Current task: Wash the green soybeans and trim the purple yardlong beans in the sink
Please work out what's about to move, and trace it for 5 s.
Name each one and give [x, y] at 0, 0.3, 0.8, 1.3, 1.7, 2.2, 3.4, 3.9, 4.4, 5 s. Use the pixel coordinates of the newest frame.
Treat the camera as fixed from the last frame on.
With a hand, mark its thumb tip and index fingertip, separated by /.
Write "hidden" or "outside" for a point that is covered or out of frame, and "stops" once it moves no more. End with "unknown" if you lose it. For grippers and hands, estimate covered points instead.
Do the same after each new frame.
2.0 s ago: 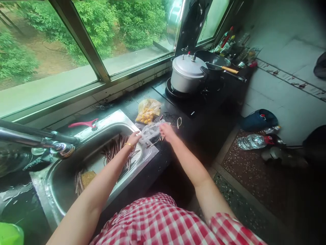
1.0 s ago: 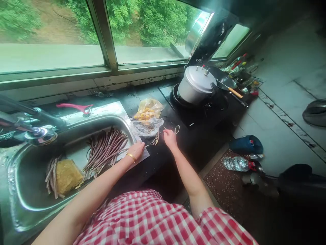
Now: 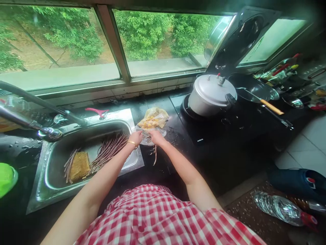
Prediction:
thin bean trimmings: [154, 154] [155, 152] [172, 138] [172, 138] [166, 135] [161, 137] [155, 136] [153, 138] stops
left hand: [142, 133]/[144, 132] [148, 144]/[148, 144] [155, 153]/[155, 145] [152, 146]/[154, 144] [148, 142]/[150, 139] [154, 141]/[157, 137] [150, 139]/[152, 139] [151, 140]/[151, 144] [153, 144]/[156, 144] [150, 139]/[151, 136]
right hand: [151, 133]/[148, 134] [156, 145]/[159, 145] [163, 146]/[162, 144] [155, 145]/[152, 144] [167, 135]/[166, 132] [166, 139]/[165, 140] [160, 130]/[160, 130] [157, 132]/[155, 132] [156, 135]/[155, 137] [158, 139]/[157, 136]

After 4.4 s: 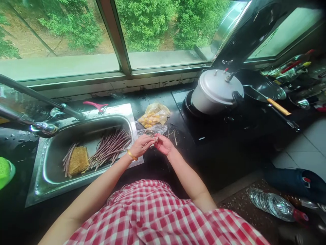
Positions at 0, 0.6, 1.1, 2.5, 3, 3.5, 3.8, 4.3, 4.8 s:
bunch of purple yardlong beans: [110, 148] [110, 148] [110, 148] [110, 145] [104, 147] [109, 146] [99, 144] [70, 150] [70, 150]
thin bean trimmings: [154, 140] [153, 137] [146, 137] [146, 137] hidden hidden hidden hidden hidden
purple yardlong bean: hidden hidden hidden hidden hidden hidden [105, 147] [85, 158] [44, 163]
left hand: [154, 142]/[156, 143] [151, 137]/[151, 133] [119, 149]/[124, 147] [111, 145]/[110, 146] [113, 143]/[116, 146] [111, 143]/[114, 139] [102, 149]/[109, 144] [83, 161]/[93, 157] [78, 165]/[87, 161]
right hand: [157, 133]/[156, 135] [159, 137]/[158, 134] [150, 142]/[148, 137] [115, 152]/[116, 150] [114, 137]/[119, 139] unknown

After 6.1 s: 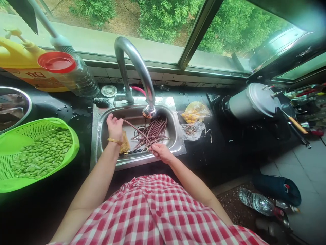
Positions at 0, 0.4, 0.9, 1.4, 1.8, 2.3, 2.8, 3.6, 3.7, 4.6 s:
purple yardlong bean: [138, 130] [154, 144] [154, 138] [134, 142] [139, 145] hidden hidden hidden hidden hidden
purple yardlong bean: hidden hidden hidden hidden hidden hidden hidden [141, 135] [141, 136] [149, 142]
left hand: [124, 119]/[122, 116] [156, 145]/[156, 146] [152, 134]/[152, 136] [127, 118]/[128, 121] [136, 124]/[136, 126] unknown
right hand: [152, 146]/[150, 151] [155, 145]/[153, 149] [155, 140]/[152, 143] [159, 141]/[158, 146] [141, 150]/[140, 154] [146, 145]/[145, 147] [162, 140]/[161, 142] [166, 143]/[166, 144] [166, 143]/[166, 145] [165, 141]/[162, 144]

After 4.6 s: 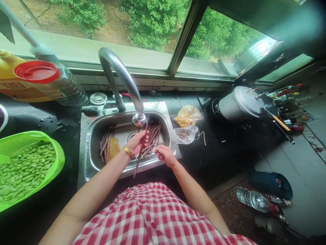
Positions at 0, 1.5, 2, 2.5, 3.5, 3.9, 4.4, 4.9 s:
purple yardlong bean: [141, 150] [136, 142] [109, 148] hidden hidden hidden hidden hidden
purple yardlong bean: hidden hidden hidden hidden [143, 142] [160, 143] [147, 151] [144, 146]
left hand: [147, 132]/[148, 134] [137, 139]/[138, 140] [121, 131]/[119, 131] [144, 134]/[145, 134] [149, 148]/[151, 148] [155, 148]/[155, 147] [153, 141]/[152, 141] [141, 131]/[140, 132]
right hand: [158, 148]/[155, 152] [190, 128]/[184, 132] [157, 142]/[157, 145] [162, 138]/[161, 144] [163, 153]/[162, 161] [172, 143]/[168, 148] [188, 124]/[186, 128] [150, 151]/[146, 157]

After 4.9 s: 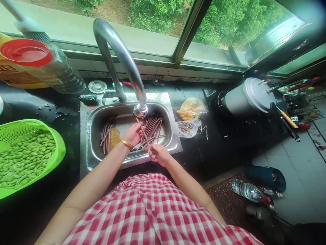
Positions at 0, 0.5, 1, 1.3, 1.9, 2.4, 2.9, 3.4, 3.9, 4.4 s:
purple yardlong bean: [146, 139] [140, 132] [138, 137] [105, 134] hidden hidden hidden hidden hidden hidden
purple yardlong bean: hidden hidden hidden hidden hidden [147, 127] [143, 137] [142, 138] [132, 137] [133, 135]
left hand: [142, 123]/[142, 124] [140, 125]/[138, 126] [141, 129]/[138, 131] [109, 130]/[107, 128] [142, 127]/[141, 128] [142, 132]/[142, 131] [157, 143]/[159, 139] [157, 138]/[159, 137] [110, 109]/[114, 111] [123, 121]/[122, 116]
right hand: [151, 144]/[147, 149] [148, 148]/[148, 156] [140, 170]/[142, 175] [162, 135]/[161, 139] [182, 124]/[179, 127] [175, 123]/[171, 130] [158, 139]/[158, 148] [160, 137]/[158, 144] [151, 147]/[147, 148] [148, 149]/[149, 156]

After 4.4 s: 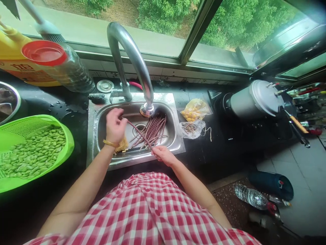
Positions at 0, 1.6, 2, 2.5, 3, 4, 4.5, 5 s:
purple yardlong bean: hidden hidden [138, 129] [151, 139] [149, 134] [155, 142] [153, 138] [114, 132]
right hand: [153, 148]/[152, 154] [161, 135]/[160, 139] [162, 132]/[161, 141] [162, 139]/[161, 145] [165, 138]/[162, 139] [154, 146]/[153, 150] [153, 138]/[152, 143] [160, 142]/[158, 145]

